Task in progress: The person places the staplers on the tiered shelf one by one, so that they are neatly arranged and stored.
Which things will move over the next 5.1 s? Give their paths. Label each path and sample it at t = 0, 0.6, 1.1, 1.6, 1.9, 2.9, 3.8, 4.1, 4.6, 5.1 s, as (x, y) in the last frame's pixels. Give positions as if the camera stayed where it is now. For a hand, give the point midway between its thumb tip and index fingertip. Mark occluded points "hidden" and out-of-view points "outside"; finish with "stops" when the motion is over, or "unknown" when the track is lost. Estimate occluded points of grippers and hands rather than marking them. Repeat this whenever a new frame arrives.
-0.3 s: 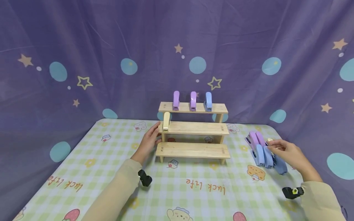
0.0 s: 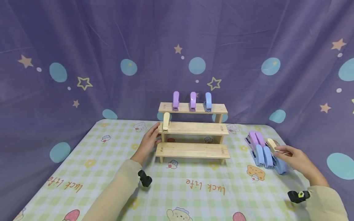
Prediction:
light blue stapler: (280, 165) (279, 163) (279, 162) (281, 154) (277, 149) (221, 133) (186, 124) (183, 123) stops
right hand: (270, 151) (276, 160) (276, 159) (277, 152) (273, 148) (218, 133) (182, 124) (178, 123) stops

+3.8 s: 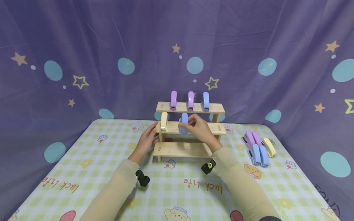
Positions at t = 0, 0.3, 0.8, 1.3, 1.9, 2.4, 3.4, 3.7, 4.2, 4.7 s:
right hand: (180, 123) (176, 123) (175, 121) (176, 120) (184, 123) (201, 126) (251, 142) (262, 147) (262, 154) (260, 154)

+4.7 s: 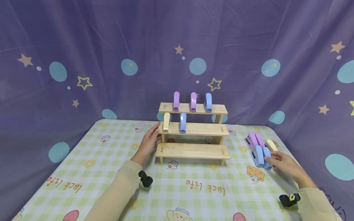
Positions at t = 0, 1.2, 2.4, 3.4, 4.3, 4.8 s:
light blue stapler: (267, 158) (270, 147) (224, 130) (201, 123) stops
right hand: (263, 156) (266, 144) (221, 129) (197, 122) (199, 122) (212, 125)

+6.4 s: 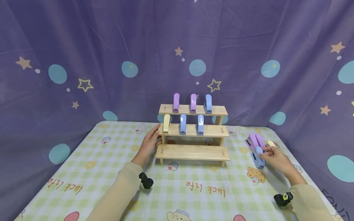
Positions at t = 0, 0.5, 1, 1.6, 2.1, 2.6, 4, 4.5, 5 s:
light blue stapler: (258, 158) (258, 158) (257, 157) (251, 143) (237, 134) (223, 129) (216, 125) stops
right hand: (256, 152) (255, 156) (254, 155) (246, 140) (233, 132) (220, 127) (215, 122) (231, 128) (258, 137)

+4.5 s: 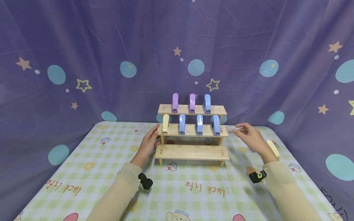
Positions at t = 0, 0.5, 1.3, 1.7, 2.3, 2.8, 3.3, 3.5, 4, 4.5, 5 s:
pale yellow stapler: (273, 149) (273, 149) (272, 149) (271, 149) (273, 148) (274, 144) (263, 142) (254, 143) (228, 146) (199, 148) (179, 147)
right hand: (230, 128) (257, 136) (268, 145) (267, 147) (269, 146) (271, 142) (258, 141) (250, 141) (224, 146) (195, 148) (175, 147)

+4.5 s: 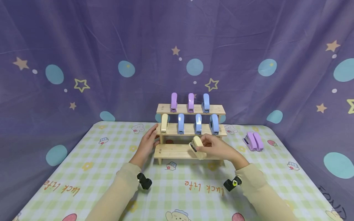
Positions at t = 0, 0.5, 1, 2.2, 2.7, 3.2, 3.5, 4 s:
pale yellow stapler: (198, 147) (177, 146) (173, 146) stops
right hand: (194, 148) (173, 147) (169, 146) (178, 146) (199, 146) (229, 139) (247, 134) (256, 135)

